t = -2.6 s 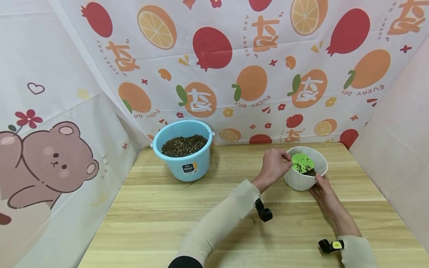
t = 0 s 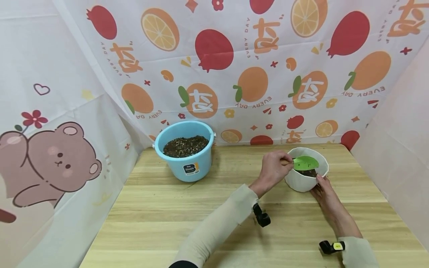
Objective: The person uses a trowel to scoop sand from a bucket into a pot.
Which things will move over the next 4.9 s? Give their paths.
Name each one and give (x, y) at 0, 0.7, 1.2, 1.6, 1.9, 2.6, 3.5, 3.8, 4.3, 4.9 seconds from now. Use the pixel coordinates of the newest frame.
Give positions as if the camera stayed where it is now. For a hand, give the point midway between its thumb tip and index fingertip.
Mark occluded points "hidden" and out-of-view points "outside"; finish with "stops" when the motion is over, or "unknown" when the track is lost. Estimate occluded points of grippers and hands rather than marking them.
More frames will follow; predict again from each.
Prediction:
green trowel with wooden handle: (299, 162) (295, 158) (293, 154) (286, 151) (281, 150) (265, 144) (248, 136) (241, 133) (225, 132) (212, 132)
left hand: (283, 163) (279, 160) (277, 157) (269, 153) (263, 152) (248, 146) (228, 138) (220, 137) (204, 136) (191, 136)

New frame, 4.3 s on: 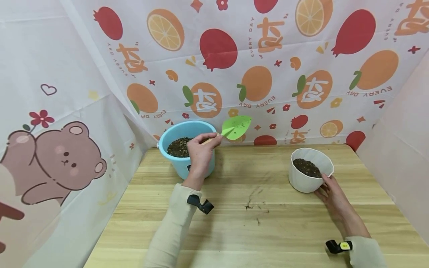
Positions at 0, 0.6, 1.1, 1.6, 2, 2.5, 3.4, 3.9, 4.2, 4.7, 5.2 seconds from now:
green trowel with wooden handle: (229, 131) (215, 131) (205, 131) (195, 131) (192, 131) (187, 134) (180, 140) (180, 142) (180, 141) (182, 143) (182, 144)
left hand: (208, 135) (195, 135) (184, 135) (174, 134) (170, 133) (164, 134) (159, 144) (159, 144) (160, 143) (162, 146) (163, 146)

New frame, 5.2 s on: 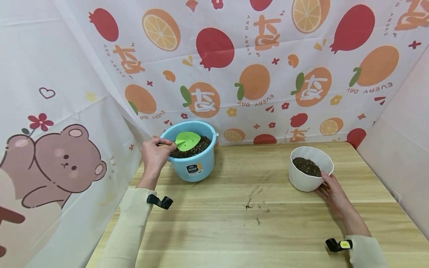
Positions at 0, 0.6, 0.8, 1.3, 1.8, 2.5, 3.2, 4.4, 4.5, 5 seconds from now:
left hand: (162, 145) (160, 143) (162, 143) (164, 145) (159, 144) (164, 143) (168, 144) (171, 145) stops

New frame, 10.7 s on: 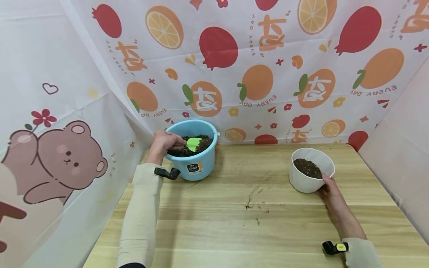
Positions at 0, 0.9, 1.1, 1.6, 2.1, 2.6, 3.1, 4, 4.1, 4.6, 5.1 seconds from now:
green trowel with wooden handle: (188, 143) (185, 138) (185, 139) (185, 140) (183, 140) (183, 137) (190, 137) (202, 135) (205, 135) (216, 136) (224, 138)
left hand: (172, 140) (169, 136) (168, 137) (167, 138) (165, 138) (165, 135) (170, 134) (182, 133) (184, 133) (196, 133) (205, 134)

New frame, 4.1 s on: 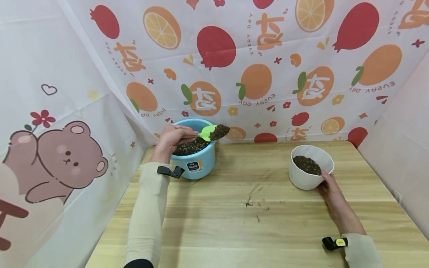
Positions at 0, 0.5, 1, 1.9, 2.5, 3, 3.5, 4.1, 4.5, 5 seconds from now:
green trowel with wooden handle: (204, 134) (215, 134) (223, 136) (235, 138) (244, 141) (253, 145) (262, 148) (271, 151) (276, 152) (282, 151)
left hand: (184, 132) (195, 132) (204, 133) (216, 135) (225, 137) (234, 141) (244, 144) (254, 147) (259, 148) (266, 148)

